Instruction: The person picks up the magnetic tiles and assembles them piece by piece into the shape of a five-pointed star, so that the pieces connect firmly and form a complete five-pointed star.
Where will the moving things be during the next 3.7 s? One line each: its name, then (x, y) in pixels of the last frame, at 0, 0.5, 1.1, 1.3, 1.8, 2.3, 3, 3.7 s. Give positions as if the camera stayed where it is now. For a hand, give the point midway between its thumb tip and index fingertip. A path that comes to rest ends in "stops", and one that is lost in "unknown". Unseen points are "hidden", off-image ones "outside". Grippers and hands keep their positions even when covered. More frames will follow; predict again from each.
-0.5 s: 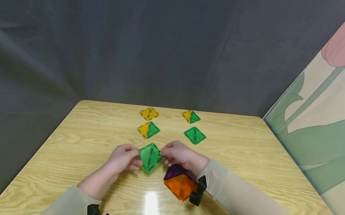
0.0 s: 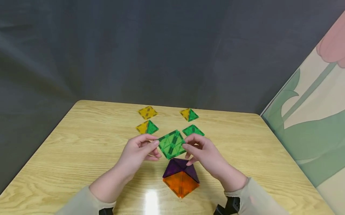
green magnetic tile pair: (172, 145) (179, 151) (183, 154) (183, 155) (183, 155) (182, 157) stops
left hand: (163, 142) (170, 147) (176, 150) (178, 151) (179, 151) (179, 152) (153, 133) (138, 122)
right hand: (186, 145) (196, 151) (197, 154) (196, 154) (194, 155) (193, 155) (197, 135) (164, 124)

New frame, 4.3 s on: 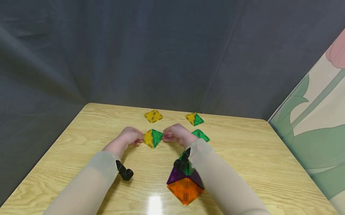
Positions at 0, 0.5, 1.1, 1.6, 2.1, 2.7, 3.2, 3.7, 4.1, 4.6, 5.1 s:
yellow and green magnetic tile pair: (153, 139) (157, 151) (156, 151) (156, 151) (156, 151) (154, 157) (157, 151) (162, 141) (165, 147) (170, 163) (172, 170)
left hand: (147, 136) (151, 149) (148, 141) (147, 141) (149, 146) (149, 153) (151, 149) (154, 145) (158, 149) (166, 170) (171, 176)
right hand: (167, 132) (167, 146) (172, 148) (174, 147) (173, 149) (167, 153) (168, 149) (175, 139) (177, 137) (177, 151) (177, 157)

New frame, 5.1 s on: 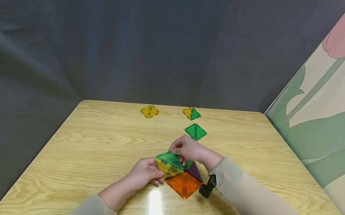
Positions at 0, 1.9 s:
left hand: (168, 171) (161, 128)
right hand: (174, 153) (218, 129)

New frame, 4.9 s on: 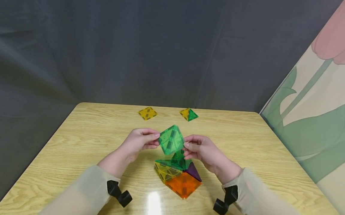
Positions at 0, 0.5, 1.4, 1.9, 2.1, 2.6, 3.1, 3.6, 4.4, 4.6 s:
yellow and green magnetic tile pair: (168, 169) (168, 169) (168, 169) (170, 167) (169, 168) (169, 168) (165, 165) (162, 150) (162, 146) (162, 146)
green magnetic tile pair: (171, 140) (174, 177) (175, 188) (177, 187) (178, 187) (178, 186) (168, 185) (147, 161) (148, 158) (148, 158)
purple and orange magnetic tile pentagon: (184, 179) (184, 179) (184, 179) (195, 176) (195, 176) (194, 176) (187, 180) (163, 173) (163, 169) (163, 169)
left hand: (164, 136) (170, 172) (171, 183) (172, 184) (173, 185) (173, 188) (161, 180) (142, 150) (119, 111) (125, 110)
right hand: (187, 144) (185, 186) (185, 201) (189, 201) (191, 203) (210, 171) (205, 174) (185, 178) (197, 112) (183, 110)

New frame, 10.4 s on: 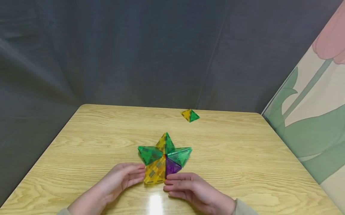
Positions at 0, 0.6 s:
left hand: (146, 166) (150, 108)
right hand: (174, 181) (218, 114)

